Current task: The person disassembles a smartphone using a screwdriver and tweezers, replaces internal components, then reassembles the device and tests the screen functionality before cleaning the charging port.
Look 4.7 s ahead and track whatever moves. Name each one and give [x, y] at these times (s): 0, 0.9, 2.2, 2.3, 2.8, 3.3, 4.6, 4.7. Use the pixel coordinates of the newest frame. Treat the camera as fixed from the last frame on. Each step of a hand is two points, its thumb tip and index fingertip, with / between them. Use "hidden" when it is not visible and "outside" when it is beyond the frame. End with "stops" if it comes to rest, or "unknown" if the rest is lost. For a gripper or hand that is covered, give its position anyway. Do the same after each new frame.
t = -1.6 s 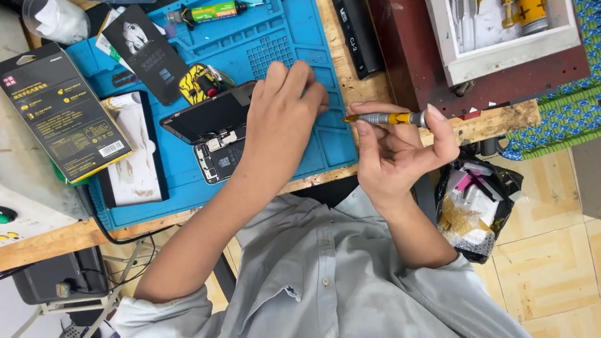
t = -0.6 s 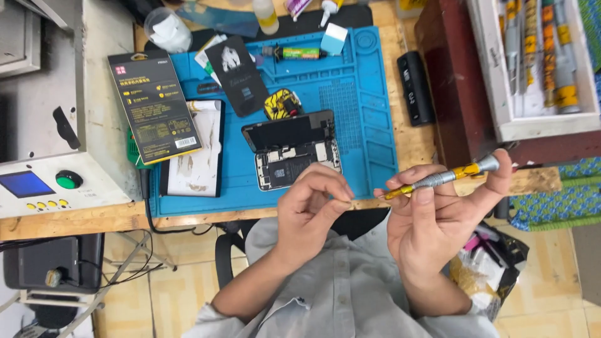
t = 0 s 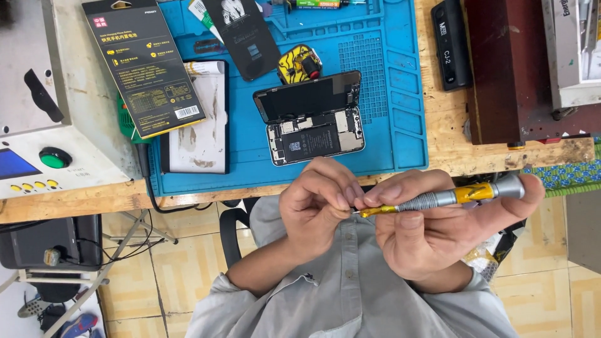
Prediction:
yellow and silver precision screwdriver: [443, 198] [438, 195] [417, 167] [419, 168] [424, 171] [421, 171] [546, 190] [514, 188]
tiny screw: [354, 211] [351, 210] [356, 213] [355, 214] [354, 211] [351, 210] [462, 187] [435, 186]
left hand: [346, 211]/[343, 204] [349, 213]/[340, 204] [355, 220]/[348, 206] [354, 220]/[347, 207] [353, 217]/[345, 204] [352, 218]/[341, 204] [389, 166]/[385, 158] [337, 172]/[332, 165]
right hand: [413, 210]/[515, 185] [407, 208]/[507, 183] [402, 189]/[468, 126] [404, 188]/[470, 128] [406, 190]/[481, 136] [403, 190]/[476, 134] [525, 187]/outside [492, 186]/[584, 192]

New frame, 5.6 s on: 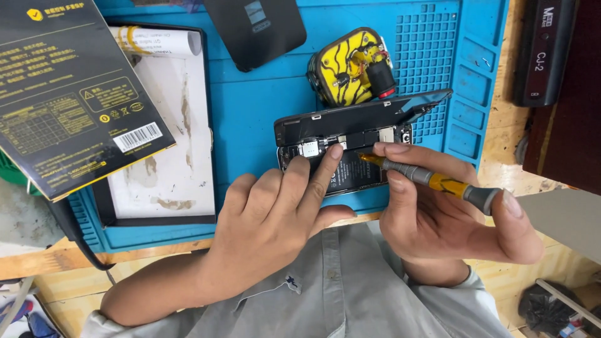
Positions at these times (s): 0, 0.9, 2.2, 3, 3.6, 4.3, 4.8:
yellow and silver precision screwdriver: [427, 177] [412, 157] [381, 160] [380, 162] [373, 162] [374, 158] [373, 156]
tiny screw: [359, 156] [350, 141] [331, 146] hidden hidden hidden hidden
right hand: [408, 171]/[489, 203] [395, 157]/[465, 172] [374, 163]/[426, 181] [377, 172]/[428, 182] [375, 176]/[413, 185] [371, 159]/[415, 178] [371, 157]/[413, 175]

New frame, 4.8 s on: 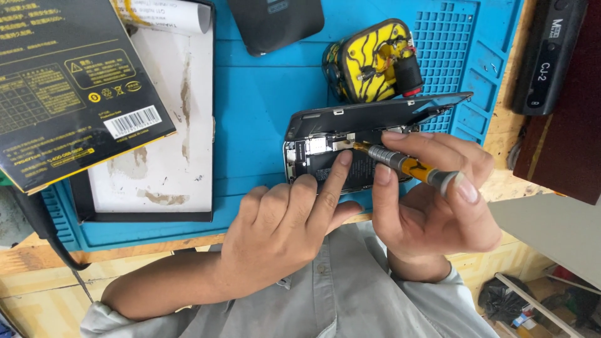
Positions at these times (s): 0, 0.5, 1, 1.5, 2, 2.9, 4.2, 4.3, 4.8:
yellow and silver precision screwdriver: [401, 162] [396, 158] [382, 184] [411, 206] [567, 146] outside [585, 227] [567, 230] [495, 218]
left hand: [361, 213]/[346, 155] [360, 202]/[337, 147] [355, 232]/[336, 175] [354, 228]/[348, 193] [382, 273]/[390, 276] [512, 146]/[507, 169] [462, 88]/[460, 92] [453, 134]/[445, 152] [392, 166]/[395, 192]
right hand: [391, 162]/[455, 188] [384, 154]/[448, 178] [376, 185]/[393, 193] [405, 212]/[421, 208] [515, 144]/outside [561, 188]/outside [531, 202]/outside [517, 210]/outside [450, 208]/[550, 234]

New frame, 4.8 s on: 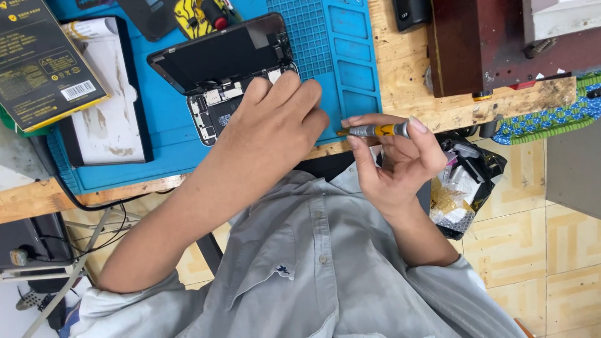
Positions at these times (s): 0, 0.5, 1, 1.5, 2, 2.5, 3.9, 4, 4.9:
yellow and silver precision screwdriver: [377, 131] [383, 123] [414, 156] [397, 161] [396, 168] [399, 168] [239, 83] [236, 81] [245, 75]
tiny screw: hidden hidden [324, 195] [313, 195] [309, 194] [310, 193] [208, 92] [208, 90] [218, 88]
left hand: [294, 109]/[298, 130] [305, 144]/[301, 123] [329, 208]/[311, 189] [314, 210]/[299, 197] [313, 208]/[298, 194] [311, 206]/[296, 191] [297, 137]/[265, 108] [295, 134]/[264, 105] [288, 130]/[259, 101]
right hand: [354, 138]/[409, 126] [356, 132]/[429, 108] [379, 182]/[491, 119] [365, 180]/[471, 124] [363, 183]/[475, 143] [365, 183]/[481, 151] [249, 87]/[241, 68] [247, 88]/[237, 66] [252, 79]/[249, 55]

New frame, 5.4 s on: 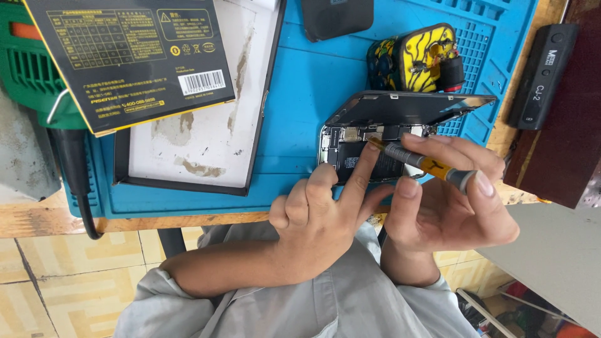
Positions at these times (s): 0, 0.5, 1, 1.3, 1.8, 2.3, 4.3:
yellow and silver precision screwdriver: [420, 161] [423, 162] [426, 155] [427, 153] [422, 154] [426, 155] outside
left hand: [401, 190]/[370, 145] [404, 186]/[373, 145] [398, 185]/[373, 142] [400, 182]/[375, 139] [402, 182]/[374, 136] [402, 183]/[375, 134] unknown
right hand: [414, 181]/[472, 186] [417, 179]/[479, 189] [420, 156]/[481, 175] [418, 156]/[482, 179] [409, 164]/[476, 176] [424, 175]/[480, 179] [571, 223]/outside

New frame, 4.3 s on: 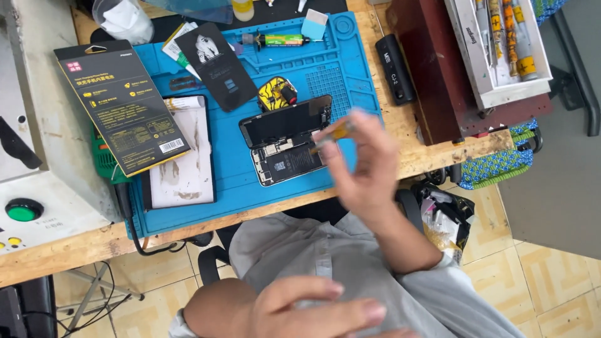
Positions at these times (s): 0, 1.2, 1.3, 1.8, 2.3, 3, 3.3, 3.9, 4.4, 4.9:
right hand: [333, 140]/[356, 111] outside outside outside outside outside outside outside [164, 7]/outside [521, 34]/[515, 29]

